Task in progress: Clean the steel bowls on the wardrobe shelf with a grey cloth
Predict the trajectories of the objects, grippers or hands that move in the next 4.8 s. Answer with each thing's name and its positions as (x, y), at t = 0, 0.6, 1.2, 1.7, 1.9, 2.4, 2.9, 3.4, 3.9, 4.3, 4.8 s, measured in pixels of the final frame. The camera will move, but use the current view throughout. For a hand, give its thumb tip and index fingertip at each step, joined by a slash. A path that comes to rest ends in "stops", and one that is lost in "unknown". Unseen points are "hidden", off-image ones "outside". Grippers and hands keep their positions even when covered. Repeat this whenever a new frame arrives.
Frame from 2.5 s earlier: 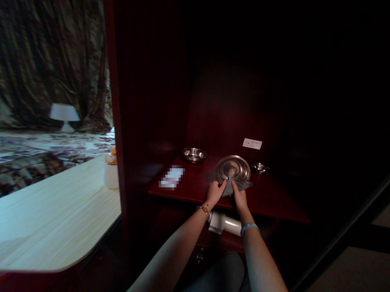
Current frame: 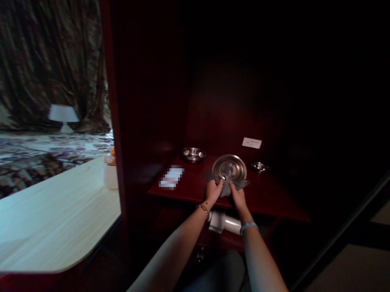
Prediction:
left hand: (222, 180)/(221, 185) (221, 181)/(220, 180) (220, 181)/(220, 182) (220, 180)/(220, 181) (221, 180)/(220, 180) (222, 181)/(221, 179) (220, 179)/(220, 181) (220, 180)/(220, 181) (223, 181)/(220, 179) (219, 176)/(216, 173) (224, 180)/(220, 176)

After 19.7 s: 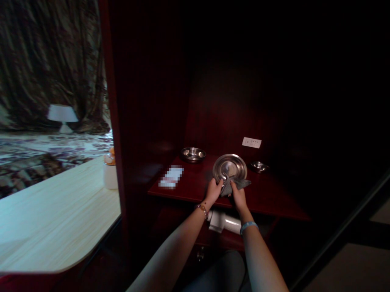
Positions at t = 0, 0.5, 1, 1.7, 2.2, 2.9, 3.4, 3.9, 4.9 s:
left hand: (223, 180)/(222, 180) (223, 180)/(222, 179) (223, 180)/(222, 180) (221, 179)/(221, 181) (220, 178)/(220, 180) (224, 180)/(224, 180) (220, 178)/(220, 179) (223, 178)/(221, 176) (226, 179)/(227, 186)

